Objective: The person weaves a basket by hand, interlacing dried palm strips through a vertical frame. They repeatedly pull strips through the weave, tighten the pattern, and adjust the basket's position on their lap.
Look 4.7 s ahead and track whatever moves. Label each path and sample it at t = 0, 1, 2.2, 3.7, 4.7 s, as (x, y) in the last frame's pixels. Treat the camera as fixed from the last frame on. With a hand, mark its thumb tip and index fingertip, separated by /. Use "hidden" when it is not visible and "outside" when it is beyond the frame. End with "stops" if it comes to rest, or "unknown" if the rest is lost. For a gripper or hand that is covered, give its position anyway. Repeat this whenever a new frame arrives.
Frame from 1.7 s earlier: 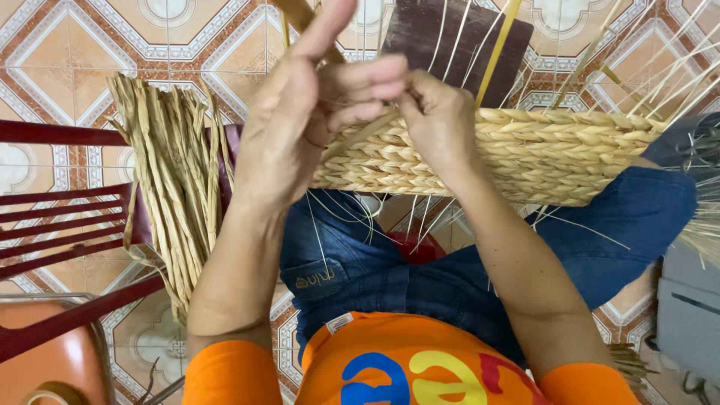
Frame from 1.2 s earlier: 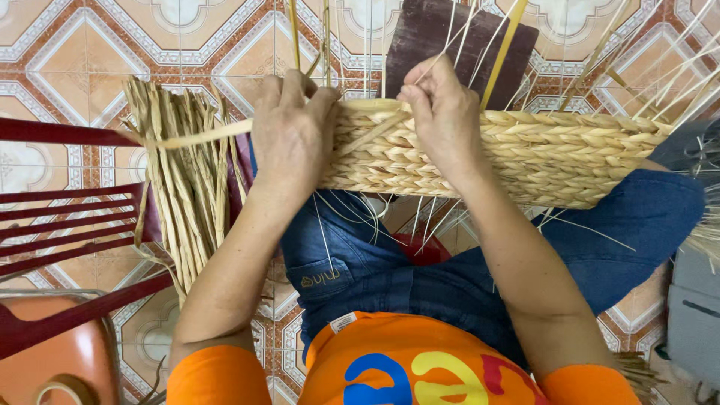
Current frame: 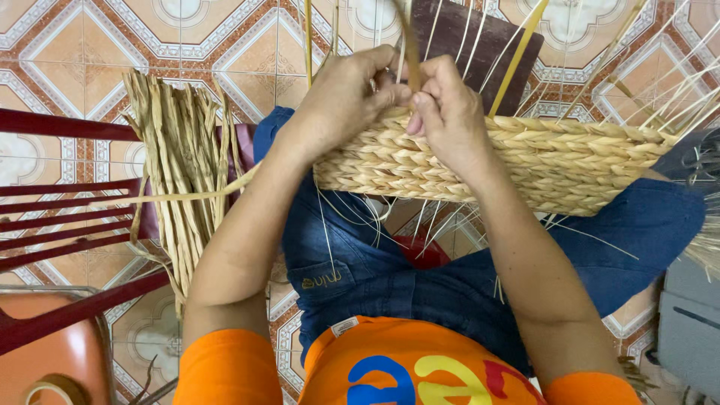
woven basket on metal frame: (495, 158) (495, 157) (487, 157) (481, 159) (471, 157)
long dried palm strip: (225, 191) (140, 230) (211, 195) (177, 186) (235, 50)
short brown-tipped palm strip: (411, 51) (366, 110) (338, 114) hidden hidden
left hand: (407, 94)/(397, 82) (348, 129)/(353, 109) (326, 119)/(312, 105) (362, 105)/(371, 97) (301, 108)/(273, 99)
right hand: (419, 90)/(417, 82) (385, 106)/(383, 90) (380, 84)/(382, 82) (364, 90)/(360, 86) (334, 100)/(336, 94)

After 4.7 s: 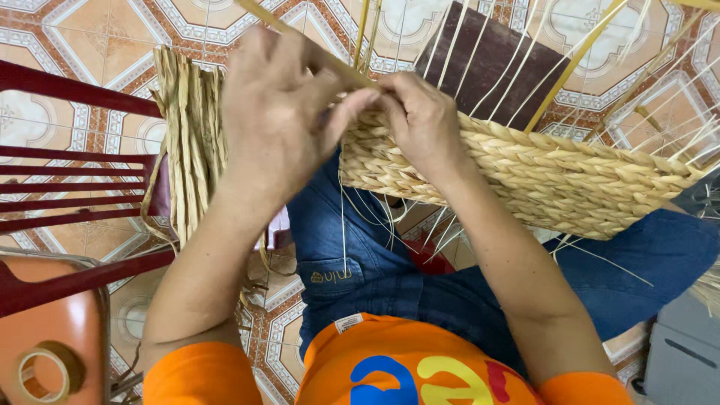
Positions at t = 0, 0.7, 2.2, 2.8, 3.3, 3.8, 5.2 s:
woven basket on metal frame: (506, 169) (504, 169) (499, 165) (499, 165) (500, 161) (505, 164) (518, 157)
long dried palm strip: (295, 36) (207, 152) (240, 162) (256, 183) (327, 183) (325, 184) (333, 164)
short brown-tipped palm strip: hidden hidden (376, 43) (368, 55) (356, 37) (321, 93) (336, 67)
left hand: (355, 101)/(327, 89) (366, 102)/(334, 40) (345, 86)/(346, 78) (347, 125)/(338, 116) (347, 89)/(361, 95) (315, 94)/(320, 87) (266, 102)/(264, 92)
right hand: (375, 97)/(378, 92) (376, 100)/(368, 91) (377, 81)/(387, 59) (375, 79)/(381, 61) (352, 102)/(359, 87) (372, 110)/(369, 97) outside

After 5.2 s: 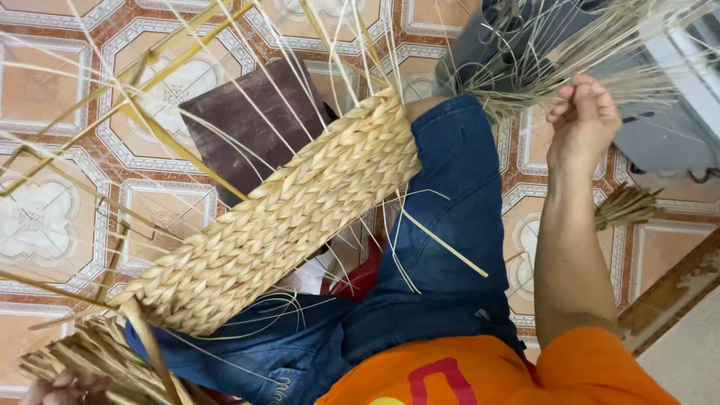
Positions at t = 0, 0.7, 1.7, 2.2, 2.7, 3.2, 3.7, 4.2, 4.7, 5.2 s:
woven basket on metal frame: (276, 208) (276, 208) (276, 208) (276, 208) (276, 208) (276, 208) (276, 208) (276, 208) (278, 190) (262, 226)
long dried palm strip: (152, 349) (152, 349) (152, 349) (152, 349) (152, 349) (152, 349) (152, 349) (152, 349) (152, 349) (175, 400)
thin white reed string: hidden hidden hidden (270, 272) (303, 340) (237, 298) (205, 300) (152, 341) (220, 398) (191, 398)
left hand: (54, 374)/(48, 366) (112, 373)/(117, 371) (268, 271)/(250, 251) (231, 339)/(238, 300) (210, 296)/(221, 260) (151, 319)/(194, 299) (104, 346)/(138, 324) (70, 387)/(96, 362) (189, 328)/(176, 311) (138, 345)/(76, 353)
right hand: (589, 80)/(583, 77) (485, 56)/(488, 51) (635, 51)/(632, 35) (325, 222)/(303, 209) (292, 282)/(275, 283) (272, 302)/(265, 295) (276, 270)/(270, 271) (242, 302)/(235, 302) outside (100, 287)/(84, 292)

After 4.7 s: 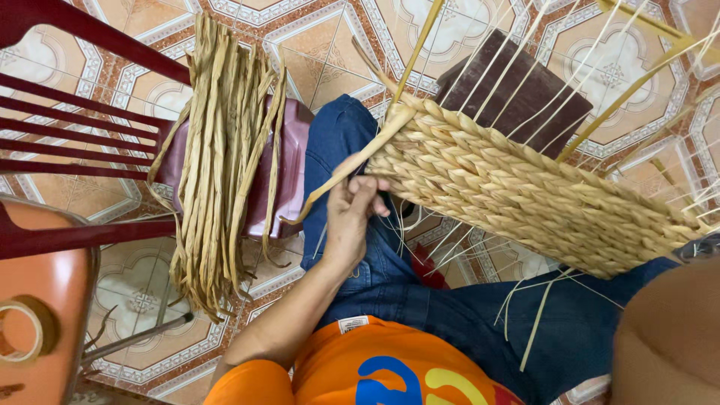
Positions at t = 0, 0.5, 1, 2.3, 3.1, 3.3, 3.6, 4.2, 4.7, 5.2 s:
woven basket on metal frame: (534, 186) (522, 195) (495, 193) (492, 182) (508, 183) (507, 183) (509, 183) (526, 185) (526, 215) (550, 188)
long dried palm strip: (338, 178) (317, 207) (290, 168) (365, 44) (414, 90) (416, 88) (424, 94) (434, 77) (457, 143) (445, 211)
short brown-tipped palm strip: (374, 65) (374, 65) (374, 65) (363, 69) (369, 69) (366, 64) (374, 68) (356, 81) hidden hidden
thin white reed string: (321, 240) (322, 218) (323, 192) hidden hidden hidden hidden hidden hidden (361, 199)
left hand: (373, 179)/(371, 157) (363, 151)/(353, 110) (404, 124)/(387, 109) (384, 96)/(392, 101) (400, 104)/(404, 94) (402, 101)/(400, 90) (407, 104)/(397, 86) (385, 91)/(388, 92) (390, 98)/(387, 86) (415, 95)/(415, 88)
right hand: (631, 60)/(611, 54) (412, 97)/(398, 86) (405, 94)/(407, 79) (390, 72)/(391, 72) (426, 100)/(410, 79) (422, 92)/(417, 79) (419, 97)/(433, 84) (422, 92)/(428, 75) (445, 184)/(470, 169) (442, 138)/(435, 126)

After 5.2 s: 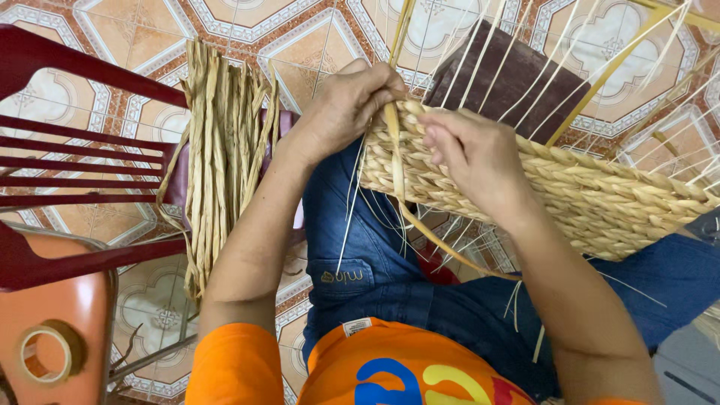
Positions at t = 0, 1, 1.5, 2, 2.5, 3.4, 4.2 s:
woven basket on metal frame: (540, 180) (532, 177) (527, 176) (520, 180) (523, 181) (508, 171) (525, 181)
long dried palm strip: (405, 211) (405, 211) (405, 211) (399, 223) (422, 210) stops
left hand: (395, 95)/(395, 88) (371, 63)/(382, 54) (381, 99)/(384, 105) (380, 98)/(380, 98) (401, 97)/(398, 84) (305, 160)/(311, 150) (407, 95)/(404, 85)
right hand: (426, 136)/(419, 124) (431, 108)/(439, 111) (433, 113)/(439, 114) (410, 165)/(391, 142) (444, 137)/(430, 114) (499, 164)/(499, 130) (614, 220)/(617, 215)

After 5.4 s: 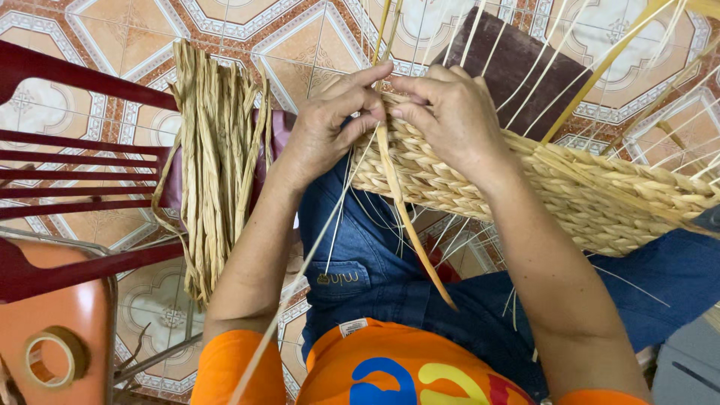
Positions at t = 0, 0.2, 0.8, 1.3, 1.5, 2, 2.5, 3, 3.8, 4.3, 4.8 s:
woven basket on metal frame: (529, 180) (530, 182) (512, 190) (526, 177) (566, 181) (518, 176) (492, 176) (546, 182) (516, 180) (512, 189) (538, 183)
long dried palm strip: (403, 211) (403, 211) (494, 157) (474, 23) (567, 91) (481, 120) (456, 108) (451, 133) (451, 133) (499, 158) (463, 44)
dried palm strip: (585, 180) (586, 180) (608, 195) (585, 207) (601, 223) (474, 167) (603, 179) (561, 83) (518, 151) (626, 193) (605, 193)
left hand: (383, 120)/(377, 116) (386, 117)/(380, 113) (402, 98)/(405, 94) (402, 86)/(398, 90) (412, 88)/(404, 90) (404, 69)/(412, 69) (425, 108)/(428, 96) (421, 94)/(418, 93) (444, 95)/(436, 105) (434, 112)/(439, 99) (438, 97)/(437, 94)
right hand: (394, 114)/(397, 92) (394, 112)/(399, 99) (437, 139)/(429, 135) (430, 81)/(422, 83) (445, 106)/(449, 87) (492, 127)/(514, 127) (472, 121)/(474, 116) (459, 71)/(452, 61) (518, 158)/(528, 147) (496, 173)/(485, 166) (464, 94)/(458, 93)

